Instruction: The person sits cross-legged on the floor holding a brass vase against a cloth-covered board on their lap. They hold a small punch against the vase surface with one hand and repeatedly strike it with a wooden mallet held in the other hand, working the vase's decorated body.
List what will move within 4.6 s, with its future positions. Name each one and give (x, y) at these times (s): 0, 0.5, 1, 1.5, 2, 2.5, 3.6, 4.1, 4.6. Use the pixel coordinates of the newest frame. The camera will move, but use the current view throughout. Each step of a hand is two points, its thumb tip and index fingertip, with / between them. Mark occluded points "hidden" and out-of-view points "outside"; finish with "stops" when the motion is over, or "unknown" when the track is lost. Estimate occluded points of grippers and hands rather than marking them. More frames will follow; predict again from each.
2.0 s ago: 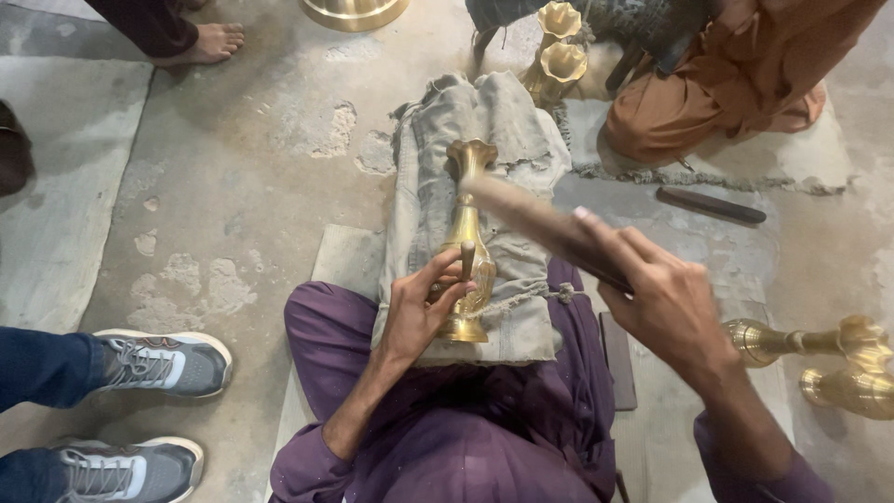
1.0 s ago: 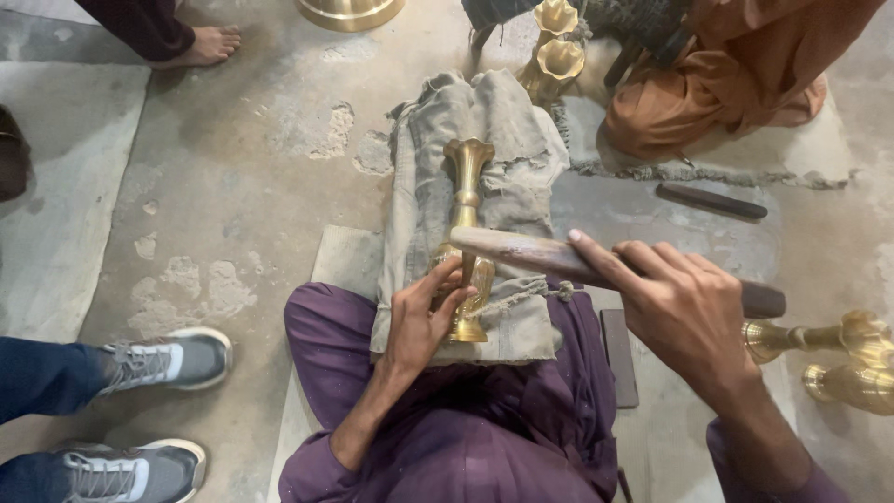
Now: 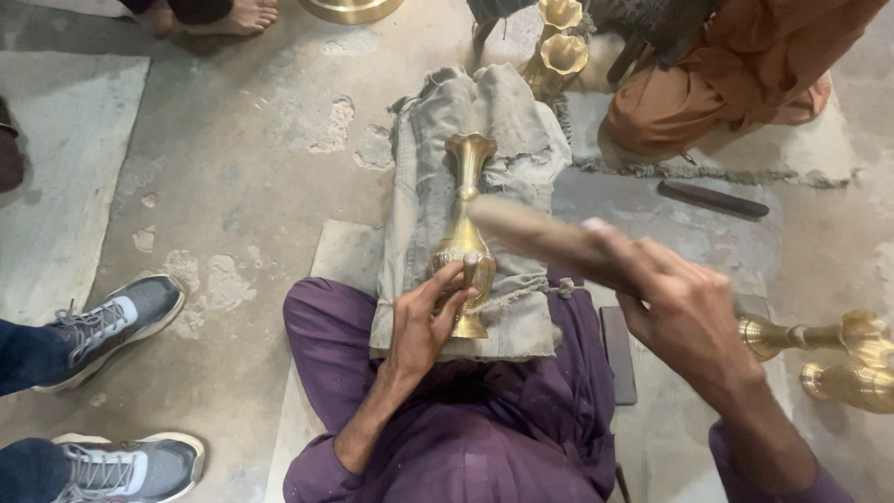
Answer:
wooden mallet stick: (603, 258) (594, 274) (597, 260) (609, 309) (629, 333) (641, 312) (605, 302) (605, 320) (613, 331)
small metal punch: (468, 272) (450, 282) (494, 269) (523, 289) (521, 288) (512, 282) (503, 279) (519, 288) (462, 254)
left hand: (466, 293)/(462, 258) (463, 300)/(447, 270) (483, 293)/(497, 254) (494, 301)/(525, 277) (490, 306)/(523, 273) (489, 300)/(514, 265) (490, 298)/(506, 261) (491, 306)/(522, 276) (467, 268)/(481, 249)
right hand: (620, 277)/(593, 227) (614, 277)/(580, 235) (614, 301)/(618, 240) (585, 339)/(615, 303) (593, 348)/(616, 323) (612, 331)/(630, 309) (619, 322)/(605, 275) (613, 345)/(622, 308) (586, 340)/(605, 324)

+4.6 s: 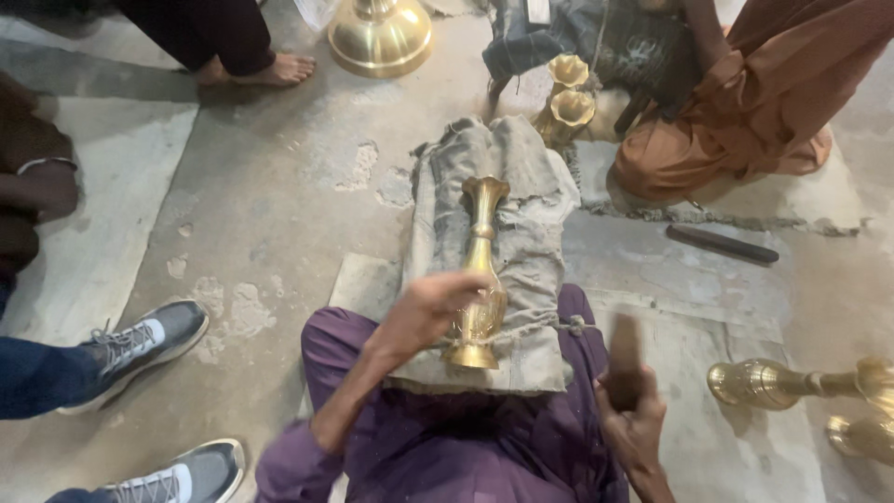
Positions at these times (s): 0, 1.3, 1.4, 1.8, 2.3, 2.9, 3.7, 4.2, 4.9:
wooden mallet stick: (624, 370) (604, 357) (599, 356) (591, 298) (580, 310) (608, 310) (583, 319) (525, 337) (486, 347)
small metal punch: (475, 286) (433, 286) (450, 291) (495, 300) (499, 308) (504, 315) (344, 239) (322, 252) (408, 287)
left hand: (480, 301)/(493, 283) (435, 315)/(436, 274) (454, 320)/(455, 280) (486, 322)/(495, 284) (485, 326)/(496, 291) (490, 331)/(509, 300) (360, 233)/(350, 225) (330, 267)/(335, 239) (422, 300)/(404, 265)
right hand: (597, 379)/(617, 363) (527, 348)/(544, 346) (525, 348)/(540, 345) (561, 350)/(574, 323) (588, 338)/(602, 305) (590, 337)/(604, 317) (579, 351)/(598, 326) (526, 360)/(542, 334) (507, 378)/(515, 354)

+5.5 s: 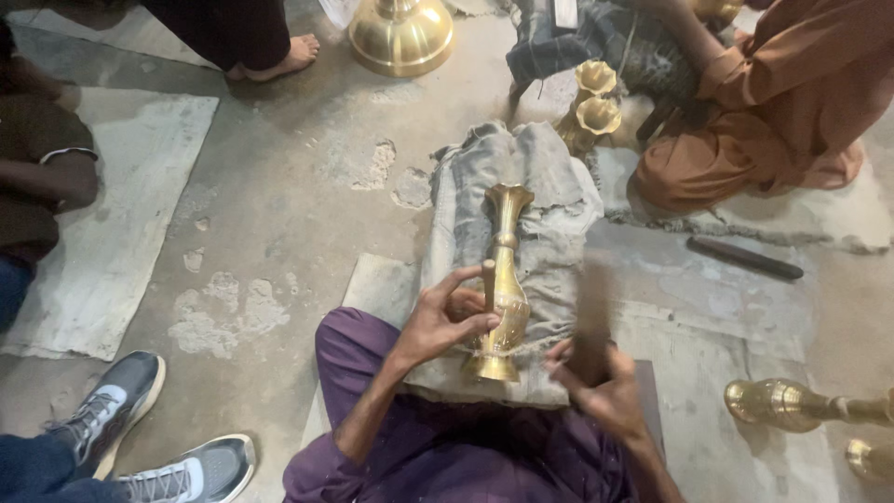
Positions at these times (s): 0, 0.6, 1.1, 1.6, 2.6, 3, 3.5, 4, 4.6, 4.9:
wooden mallet stick: (591, 335) (595, 312) (631, 318) (643, 308) (635, 281) (596, 254) (592, 255) (620, 276) (617, 274) (610, 285)
small metal punch: (489, 288) (525, 312) (523, 320) (514, 307) (465, 303) (468, 310) (462, 303) (486, 298) (465, 284) (467, 287)
left hand: (495, 321)/(491, 266) (507, 330)/(531, 292) (504, 335)/(533, 305) (502, 326)/(517, 291) (487, 316)/(461, 290) (485, 318)/(461, 296) (485, 320)/(462, 292) (498, 319)/(489, 285) (482, 307)/(466, 272) (487, 310)/(465, 274)
right hand: (550, 372)/(556, 354) (597, 355)/(617, 311) (641, 349)/(645, 298) (640, 315)/(615, 279) (631, 281)/(560, 249) (581, 255)/(526, 234) (597, 257)/(531, 229) (626, 272)/(586, 247) (634, 292)/(611, 249) (612, 282)/(571, 255)

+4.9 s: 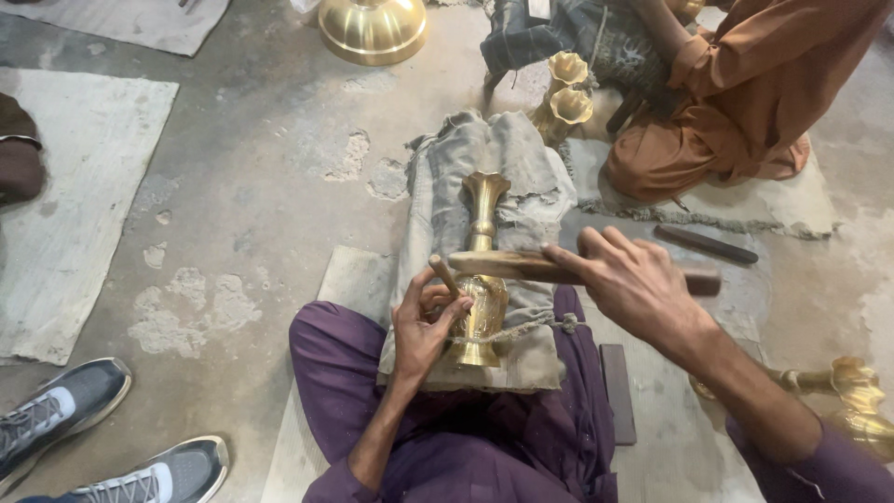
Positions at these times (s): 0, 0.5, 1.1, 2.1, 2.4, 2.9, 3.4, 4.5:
wooden mallet stick: (584, 271) (533, 225) (586, 244) (605, 268) (606, 292) (609, 294) (611, 294) (612, 268)
small metal punch: (446, 277) (444, 280) (453, 281) (500, 288) stops
left hand: (465, 300)/(443, 264) (464, 300)/(443, 266) (471, 300)/(454, 266) (486, 311)/(504, 273) (486, 308)/(499, 269) stops
right hand: (586, 268)/(547, 243) (560, 235)/(513, 192) (574, 244)/(536, 216) (609, 308)/(618, 257) (622, 305)/(610, 269) (625, 308)/(613, 272) (625, 308)/(609, 270) (618, 310)/(635, 255)

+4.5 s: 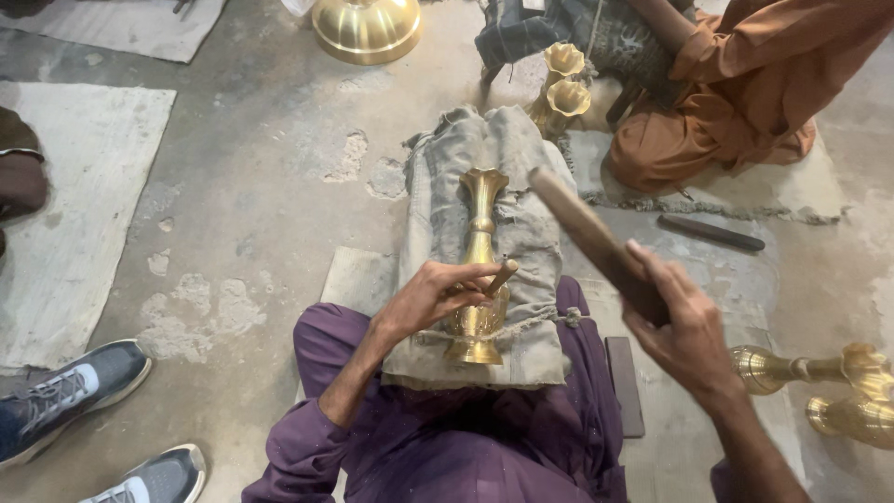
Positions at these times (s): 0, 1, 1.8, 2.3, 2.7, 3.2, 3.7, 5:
wooden mallet stick: (615, 261) (617, 278) (622, 276) (616, 291) (613, 264) (623, 282) (614, 264) (593, 226)
small metal punch: (499, 279) (500, 283) (492, 283) (487, 297) (483, 280) (488, 296) (463, 285) (456, 271)
left hand: (484, 302)/(501, 264) (486, 305)/(503, 267) (480, 305)/(493, 269) (484, 312)/(499, 289) (475, 304)/(482, 264) (478, 311)/(492, 281) (471, 297)/(465, 270) (475, 295)/(456, 260)
right hand: (622, 303)/(638, 247) (622, 308)/(611, 263) (637, 302)/(618, 249) (624, 308)/(604, 272) (619, 291)/(619, 232) (619, 298)/(601, 265) (621, 268)/(574, 236) (589, 220)/(534, 203)

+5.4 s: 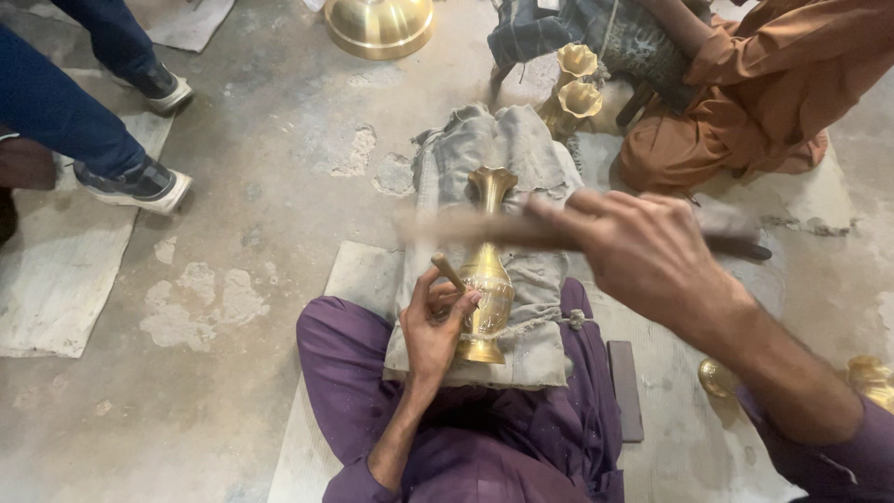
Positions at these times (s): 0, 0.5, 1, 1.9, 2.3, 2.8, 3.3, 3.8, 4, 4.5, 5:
wooden mallet stick: (580, 231) (606, 238) (600, 247) (593, 248) (593, 262) (618, 283) (505, 431) (500, 436) stops
small metal punch: (450, 274) (460, 276) (461, 292) (463, 286) (464, 292) (483, 292) (347, 326) (399, 301) (421, 286) (405, 284) (413, 285)
left hand: (474, 296)/(449, 264) (478, 299)/(460, 266) (476, 300)/(462, 286) (478, 305)/(463, 278) (478, 307)/(465, 283) (485, 309)/(479, 280) (373, 330)/(350, 312) (422, 310)/(403, 286) (450, 298)/(423, 273) (430, 284)/(402, 266) (439, 290)/(412, 270)
right hand: (575, 232)/(535, 204) (605, 233)/(546, 211) (592, 247)/(538, 227) (596, 254)/(561, 219) (601, 264)/(556, 228) (630, 285)/(583, 249) (519, 448)/(497, 405) (500, 366)/(510, 352) (494, 361)/(505, 358) stops

